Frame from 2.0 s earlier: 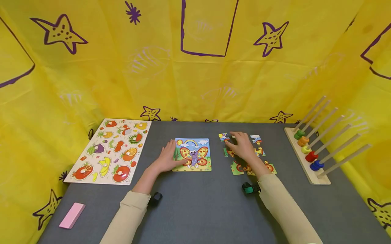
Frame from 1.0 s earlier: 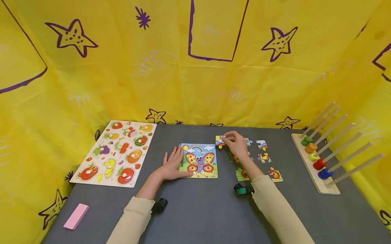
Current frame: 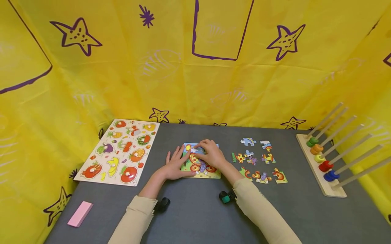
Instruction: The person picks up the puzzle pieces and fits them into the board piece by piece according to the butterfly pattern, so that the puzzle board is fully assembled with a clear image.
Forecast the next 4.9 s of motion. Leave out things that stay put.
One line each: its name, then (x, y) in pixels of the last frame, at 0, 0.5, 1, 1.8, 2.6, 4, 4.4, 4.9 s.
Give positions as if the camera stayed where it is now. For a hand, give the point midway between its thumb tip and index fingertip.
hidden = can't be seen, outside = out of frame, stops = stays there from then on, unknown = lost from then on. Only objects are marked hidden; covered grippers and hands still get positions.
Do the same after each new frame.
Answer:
rainbow sky puzzle piece: (248, 142) (248, 142) (248, 142) (248, 142) (245, 142) (201, 149) stops
right hand: (192, 152) (193, 150) (200, 146) (247, 140) (249, 139) (202, 147) (202, 148) (201, 150)

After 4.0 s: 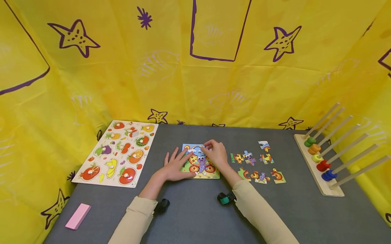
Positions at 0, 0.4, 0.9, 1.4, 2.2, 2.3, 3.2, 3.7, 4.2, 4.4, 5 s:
cloud corner puzzle piece: (264, 145) (264, 145) (264, 145) (264, 145) (264, 145) (264, 145) (264, 144) (253, 144) (214, 150) stops
left hand: (191, 164) (192, 163) (193, 162) (199, 159) (202, 160) stops
right hand: (201, 148) (201, 149) (199, 151) (200, 152) (222, 145) (229, 143) (264, 143) (254, 139) (216, 147) (211, 147) (211, 147)

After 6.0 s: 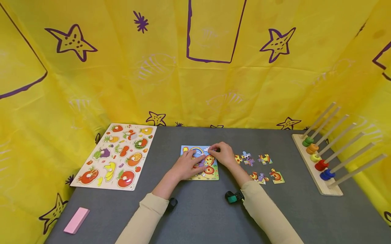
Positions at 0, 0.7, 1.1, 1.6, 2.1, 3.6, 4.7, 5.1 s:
wing and tree puzzle piece: (238, 159) (238, 159) (238, 159) (238, 159) (237, 159) (187, 160) stops
left hand: (203, 163) (203, 160) (188, 163) (183, 168) (182, 168) (183, 169) stops
right hand: (207, 152) (207, 155) (206, 155) (208, 152) (235, 159) (189, 159) (188, 162) (189, 163)

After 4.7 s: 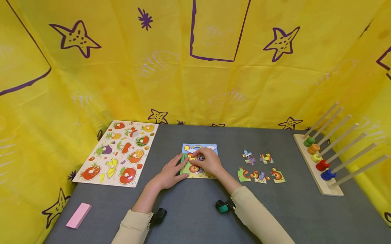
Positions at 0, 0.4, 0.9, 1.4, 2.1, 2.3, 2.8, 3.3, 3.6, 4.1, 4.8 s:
butterfly face puzzle piece: (249, 157) (249, 157) (249, 157) (249, 157) (249, 156) (250, 156) (238, 155) (210, 157) (202, 159) stops
right hand: (190, 160) (190, 161) (193, 161) (228, 155) (247, 157) (247, 157) (239, 151) (212, 154) (202, 155) stops

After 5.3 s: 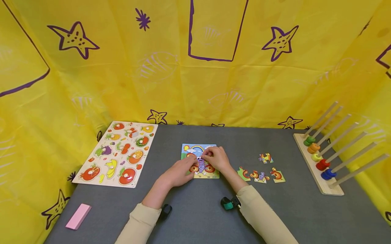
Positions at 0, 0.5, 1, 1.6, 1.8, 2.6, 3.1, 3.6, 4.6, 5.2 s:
yellow spotted wing puzzle piece: (266, 158) (266, 158) (266, 158) (266, 158) (266, 158) (266, 158) (256, 156) (223, 156) (211, 159) (210, 159)
right hand: (200, 157) (200, 154) (201, 157) (213, 156) (223, 157) (266, 157) (260, 152) (225, 154) (211, 157) (211, 157)

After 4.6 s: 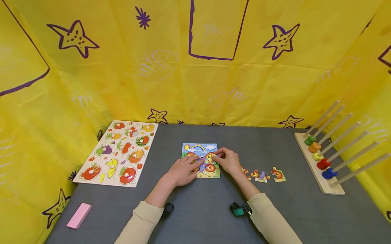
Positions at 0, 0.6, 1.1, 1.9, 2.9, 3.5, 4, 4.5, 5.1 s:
green grass corner puzzle piece: (245, 171) (245, 171) hidden hidden (244, 174) (244, 173) (219, 171) (194, 168) (190, 169)
left hand: (199, 167) (199, 167) (199, 167) (196, 166) (180, 172) (180, 171) (181, 172) (181, 171) (182, 174)
right hand: (212, 157) (212, 157) (212, 159) (211, 160) (241, 171) (245, 175) (220, 168) (194, 165) (190, 167)

